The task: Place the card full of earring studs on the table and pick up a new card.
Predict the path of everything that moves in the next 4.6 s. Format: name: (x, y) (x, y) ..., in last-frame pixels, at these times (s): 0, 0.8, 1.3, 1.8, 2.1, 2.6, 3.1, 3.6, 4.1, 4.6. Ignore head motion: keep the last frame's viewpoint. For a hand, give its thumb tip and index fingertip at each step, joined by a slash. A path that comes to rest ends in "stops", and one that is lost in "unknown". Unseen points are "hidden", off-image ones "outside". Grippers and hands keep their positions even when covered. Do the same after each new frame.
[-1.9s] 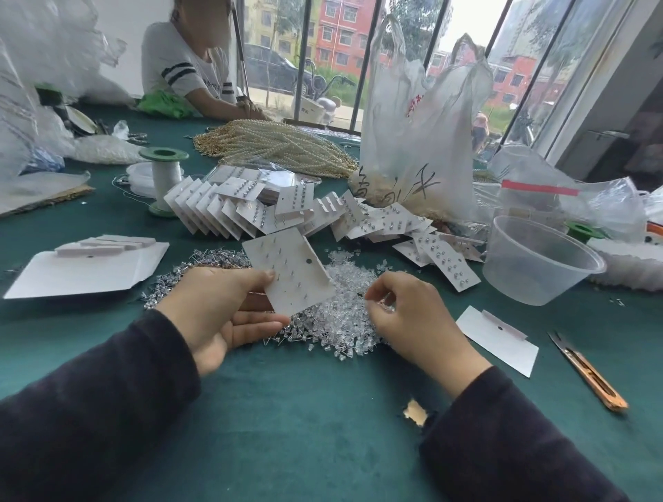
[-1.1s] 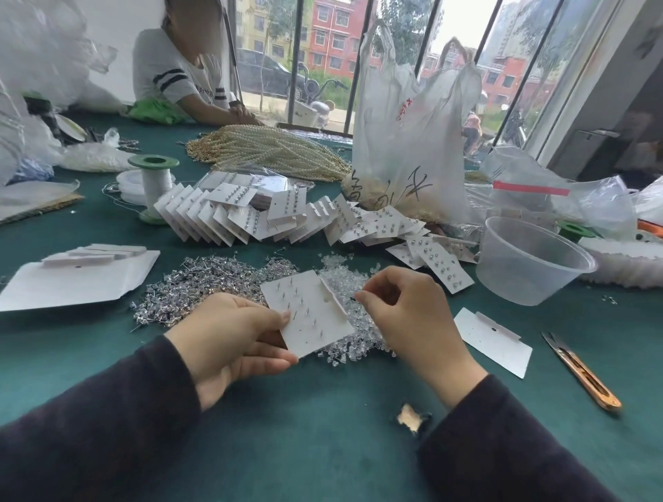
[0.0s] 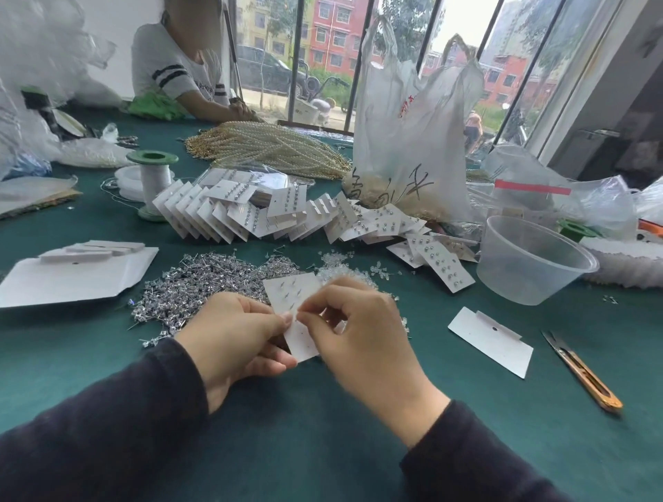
white card with earring studs: (295, 311) (291, 318) (289, 313) (287, 312) (295, 298) (361, 276) (341, 287) (335, 295) (335, 303) (326, 306)
left hand: (296, 317)/(293, 325) (289, 327)/(286, 337) (294, 317)/(289, 324) (292, 320)/(286, 332) (303, 297)/(304, 323) (223, 271)/(223, 261) (216, 247)/(207, 258) (251, 251)/(245, 260) (304, 303)/(317, 294) (324, 314)/(328, 312)
right hand: (299, 312)/(295, 317) (290, 322)/(289, 327) (297, 313)/(299, 323) (294, 318)/(295, 324) (305, 304)/(304, 310) (358, 267)/(356, 265) (342, 280)/(317, 261) (342, 286)/(308, 269) (327, 290)/(294, 281) (304, 303)/(286, 287)

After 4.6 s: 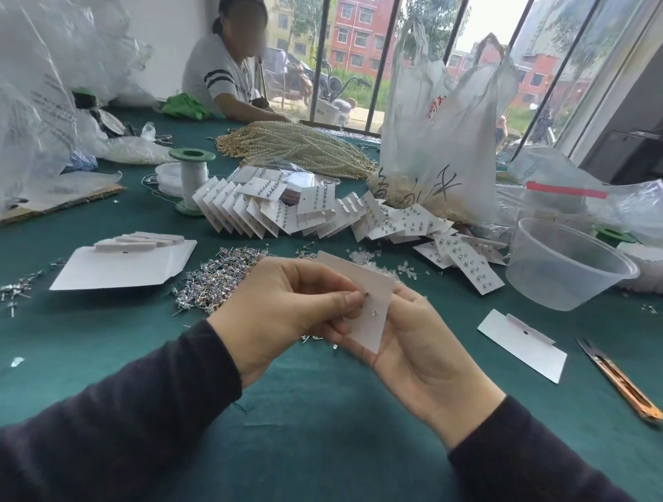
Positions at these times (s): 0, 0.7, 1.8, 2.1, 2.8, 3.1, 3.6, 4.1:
white card with earring studs: (365, 300) (381, 283) (374, 298) (374, 297) (369, 299) (364, 300) (340, 285) (323, 270)
left hand: (365, 306)/(367, 306) (405, 408)/(401, 391) (371, 310)/(382, 293) (370, 311)/(368, 292) (368, 304)/(372, 291) (371, 302)/(363, 300) (349, 305)/(346, 312) (318, 284)/(319, 292)
right hand: (344, 295)/(322, 280) (377, 274)/(358, 259) (355, 288)/(329, 267) (353, 290)/(331, 270) (352, 289)/(325, 273) (346, 292)/(330, 278) (348, 282)/(343, 278) (393, 296)/(384, 299)

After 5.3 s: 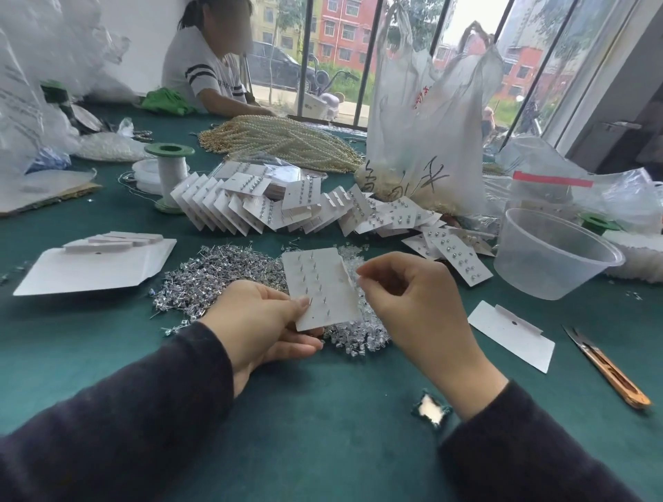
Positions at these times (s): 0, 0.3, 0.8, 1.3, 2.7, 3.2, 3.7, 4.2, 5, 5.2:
white card with earring studs: (320, 288) (316, 286) (314, 286) (311, 288) (347, 268) (339, 279) (335, 283) (334, 284) (335, 283) (327, 299)
left hand: (313, 301)/(305, 307) (314, 298)/(315, 317) (315, 297)/(309, 315) (310, 297)/(312, 321) (223, 265)/(214, 267) (223, 265)/(225, 270) (242, 254)/(224, 265) (244, 272)/(234, 271) (282, 243)/(272, 242) (354, 271)/(337, 264)
right hand: (358, 276)/(349, 274) (311, 300)/(308, 301) (317, 301)/(313, 304) (314, 306)/(311, 313) (357, 264)/(356, 263) (349, 273)/(325, 255) (348, 277)/(319, 257) (348, 281)/(323, 258) (350, 277)/(323, 258) (330, 290)/(301, 262)

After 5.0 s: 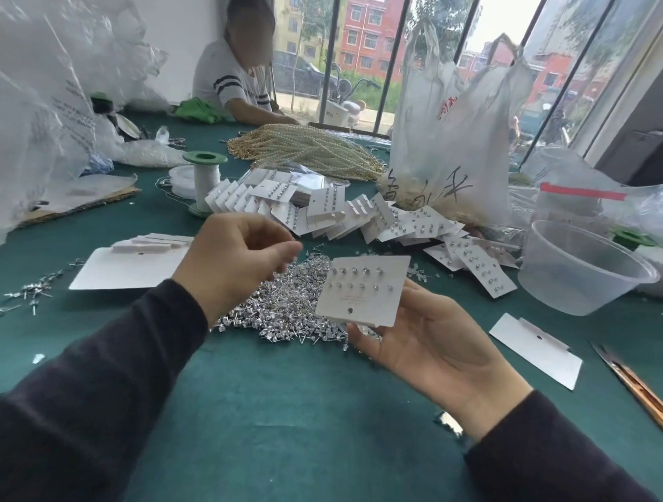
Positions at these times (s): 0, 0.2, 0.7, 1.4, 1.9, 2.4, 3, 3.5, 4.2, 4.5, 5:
white card with earring studs: (363, 290) (355, 304) (351, 309) (351, 309) (365, 275) (315, 271) (337, 273) (358, 303) (358, 319) (356, 321) (342, 328)
left hand: (312, 250)/(302, 248) (383, 279)/(366, 271) (369, 280)/(369, 274) (388, 283)/(379, 269) (383, 283)/(371, 269) (289, 255)/(288, 252) (309, 263)/(309, 260) (324, 300)/(325, 294) (331, 306)/(329, 297) (329, 307)/(331, 303) (335, 312)/(336, 309)
right hand: (378, 284)/(350, 265) (359, 296)/(330, 268) (347, 303)/(317, 274) (351, 302)/(320, 275) (361, 286)/(350, 275) (386, 305)/(383, 299) (391, 295)/(389, 298) (394, 289)/(390, 292) (398, 290)/(387, 288) (405, 279)/(396, 274) (348, 299)/(341, 299)

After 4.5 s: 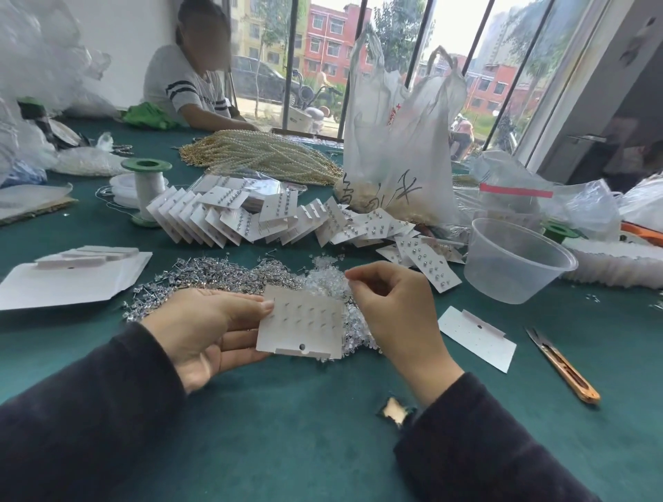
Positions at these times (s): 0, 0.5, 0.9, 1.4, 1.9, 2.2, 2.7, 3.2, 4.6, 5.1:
white card with earring studs: (301, 323) (288, 331) (284, 333) (280, 337) (273, 340) (274, 344) (275, 348) (270, 348) (342, 295) (343, 319)
left hand: (274, 311)/(276, 306) (281, 315)/(282, 312) (281, 316)/(283, 311) (279, 317)/(280, 312) (276, 323)/(275, 316) (275, 326)/(276, 321) (274, 327)/(275, 322) (272, 328)/(273, 322) (289, 276)/(296, 290) (299, 315)/(308, 305)
right hand: (350, 278)/(339, 274) (292, 301)/(284, 302) (290, 304)/(283, 304) (287, 306)/(281, 309) (282, 313)/(276, 318) (285, 316)/(281, 322) (286, 315)/(284, 321) (279, 319)/(277, 325) (339, 282)/(315, 264) (311, 285)/(275, 295)

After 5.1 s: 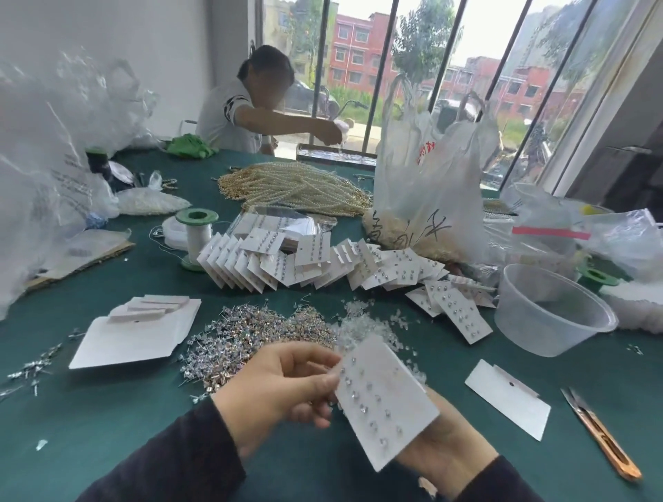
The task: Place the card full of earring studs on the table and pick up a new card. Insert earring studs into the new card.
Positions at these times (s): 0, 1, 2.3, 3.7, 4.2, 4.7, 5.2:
white card with earring studs: (382, 402) (303, 248) (296, 265) stops
empty white earring card: (126, 341) (126, 341) (126, 341) (378, 351) (372, 357) stops
left hand: (340, 390)/(347, 376) (319, 269)/(322, 281) (193, 284)/(191, 287) (320, 333)/(323, 331) (322, 331)/(321, 333) (332, 329)/(323, 342) (309, 347)/(319, 332)
right hand: (353, 367)/(316, 363) (392, 337)/(379, 337) (391, 341)/(371, 339) (389, 336)/(380, 333) (384, 340)/(376, 334) stops

